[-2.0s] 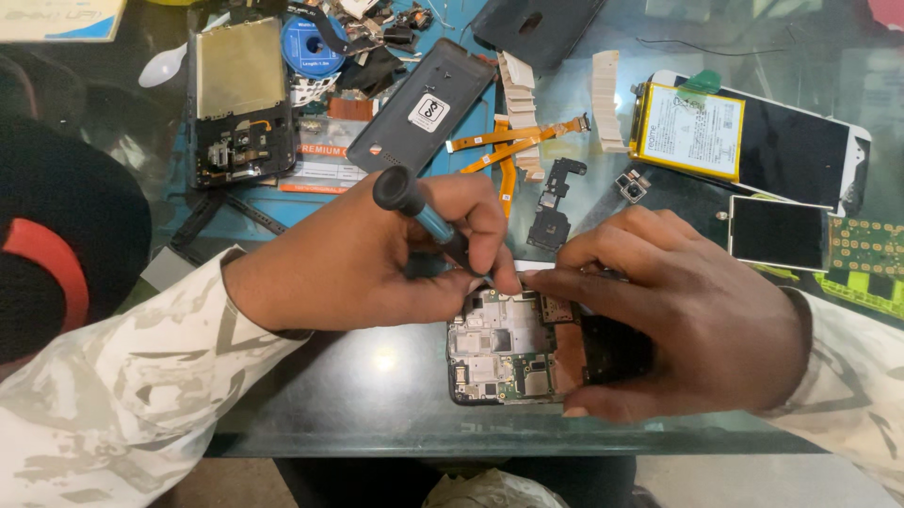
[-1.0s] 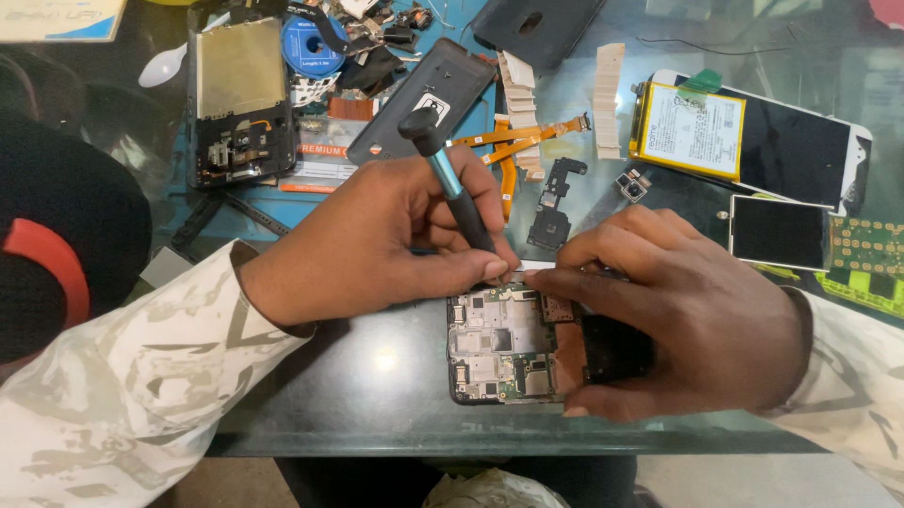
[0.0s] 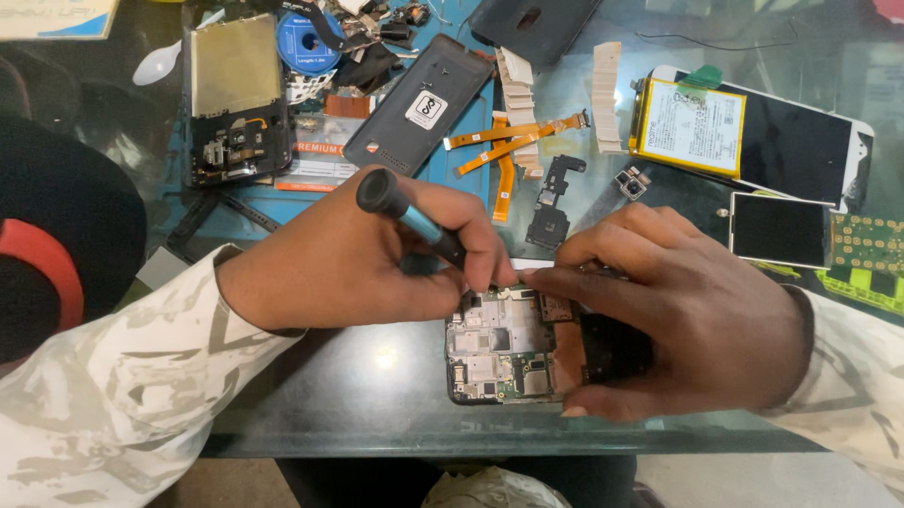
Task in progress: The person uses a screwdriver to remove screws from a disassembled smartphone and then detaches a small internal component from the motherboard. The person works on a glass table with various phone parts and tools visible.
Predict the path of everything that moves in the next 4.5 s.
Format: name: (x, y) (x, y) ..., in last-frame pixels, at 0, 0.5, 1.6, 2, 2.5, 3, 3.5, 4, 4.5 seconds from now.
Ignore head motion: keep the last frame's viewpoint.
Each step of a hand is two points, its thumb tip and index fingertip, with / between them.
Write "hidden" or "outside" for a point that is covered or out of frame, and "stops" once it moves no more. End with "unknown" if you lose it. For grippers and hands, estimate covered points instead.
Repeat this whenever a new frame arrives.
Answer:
black and blue precision screwdriver: (431, 233) (426, 242) (441, 225) (439, 230) (431, 224) (429, 228) (423, 246) (422, 237) (425, 253)
left hand: (452, 302)/(467, 291) (452, 306)/(460, 299) (486, 293)/(499, 273) (483, 287)/(499, 267) (472, 287)/(491, 268) (467, 294)/(491, 273) (453, 304)/(488, 286) (456, 295)/(491, 281) (456, 304)/(492, 289)

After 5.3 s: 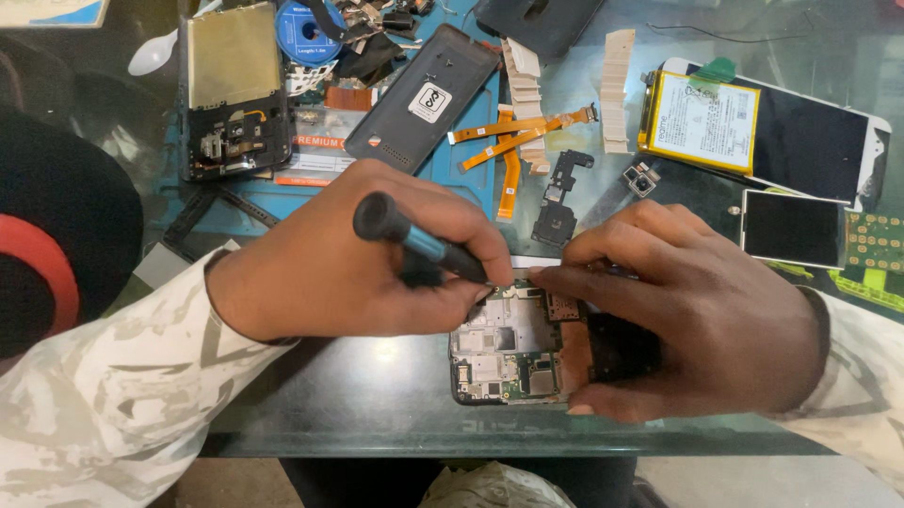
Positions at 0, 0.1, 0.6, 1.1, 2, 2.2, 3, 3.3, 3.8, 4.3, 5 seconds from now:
black and blue precision screwdriver: (436, 251) (439, 263) (436, 251) (433, 251) (443, 205) (441, 185) (437, 164) (435, 161) (419, 167) (400, 155) (444, 194)
left hand: (471, 307)/(496, 283) (468, 292)/(499, 267) (469, 304)/(495, 280) (467, 302)/(489, 279) (487, 279)/(487, 247) (493, 263)/(486, 224) (501, 232)/(492, 205) (497, 228)/(488, 202) (491, 214)/(478, 204) (488, 204)/(456, 190) (507, 255)/(473, 228)
right hand: (593, 411)/(545, 274) (592, 409)/(544, 275) (593, 408)/(545, 273) (586, 405)/(541, 271) (584, 401)/(537, 272) (581, 410)/(537, 270) (572, 376)/(539, 269) (571, 355)/(529, 271) (574, 376)/(543, 250) (572, 377)/(542, 262) (579, 408)/(544, 270)

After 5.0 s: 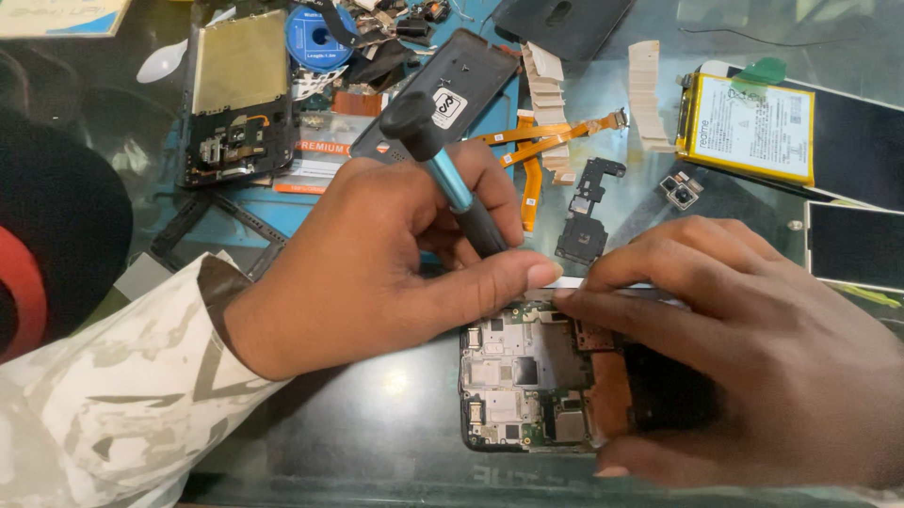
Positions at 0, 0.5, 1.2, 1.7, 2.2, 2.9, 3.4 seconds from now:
black and blue precision screwdriver: (465, 206) (468, 211) (465, 212) (469, 217) (473, 224) (472, 228) (476, 238)
left hand: (542, 281)/(499, 248) (540, 293)/(495, 259) (548, 289)/(503, 254) (543, 294)/(501, 265) (557, 300)/(508, 263) (547, 303)/(499, 265) (546, 315)/(508, 268)

